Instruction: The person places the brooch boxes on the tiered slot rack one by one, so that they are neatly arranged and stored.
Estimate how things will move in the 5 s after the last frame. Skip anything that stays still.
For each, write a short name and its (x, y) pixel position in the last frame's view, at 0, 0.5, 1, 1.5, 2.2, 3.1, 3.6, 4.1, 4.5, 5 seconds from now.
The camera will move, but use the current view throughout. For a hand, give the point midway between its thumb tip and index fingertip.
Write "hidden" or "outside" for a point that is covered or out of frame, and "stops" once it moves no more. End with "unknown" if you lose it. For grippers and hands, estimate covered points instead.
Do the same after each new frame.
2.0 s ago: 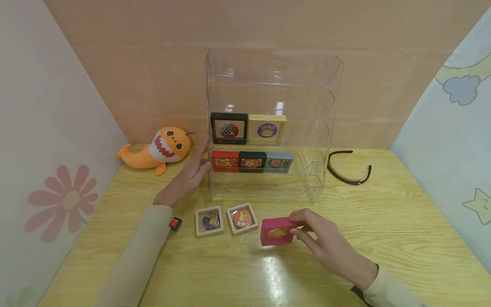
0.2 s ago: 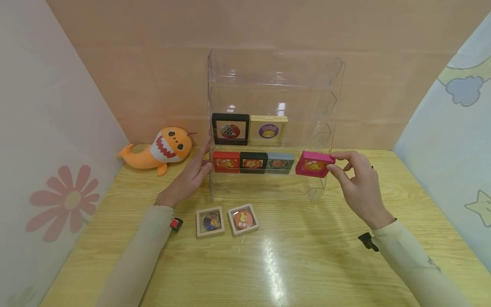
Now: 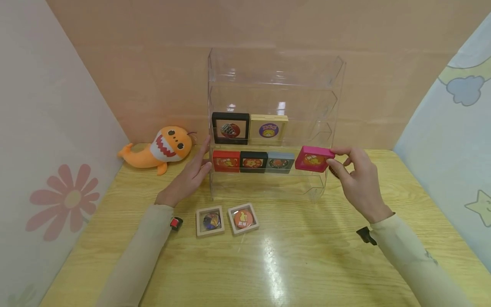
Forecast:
right hand: (336, 158) (336, 150) (334, 147) (327, 155) (326, 156) (331, 158) (318, 176) (286, 200) (269, 213) (260, 218)

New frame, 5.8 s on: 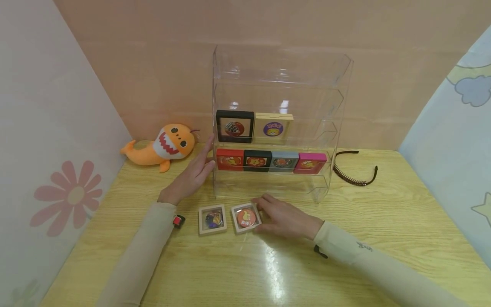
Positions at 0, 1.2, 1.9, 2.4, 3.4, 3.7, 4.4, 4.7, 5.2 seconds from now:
white box with orange brooch: (245, 217) (253, 224) (254, 225) (253, 205) (244, 182) (242, 178) (231, 183) stops
right hand: (255, 217) (265, 223) (268, 222) (269, 205) (258, 184) (254, 181) (243, 185) stops

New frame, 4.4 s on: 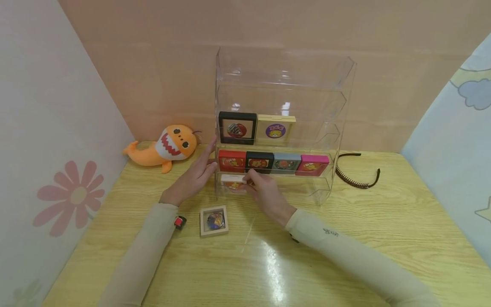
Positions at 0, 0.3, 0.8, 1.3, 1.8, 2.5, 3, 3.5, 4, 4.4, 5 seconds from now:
right hand: (245, 186) (244, 186) (245, 187) (248, 187) (246, 201) (238, 221) (229, 223) (225, 223) (228, 225) (229, 225) (234, 223)

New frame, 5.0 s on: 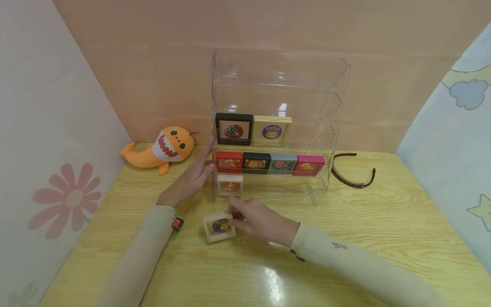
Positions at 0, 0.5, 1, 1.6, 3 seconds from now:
beige box with dark blue brooch: (219, 227) (228, 217) (241, 205) (260, 185) (255, 186)
right hand: (232, 223) (241, 218) (257, 207) (274, 189) (269, 188)

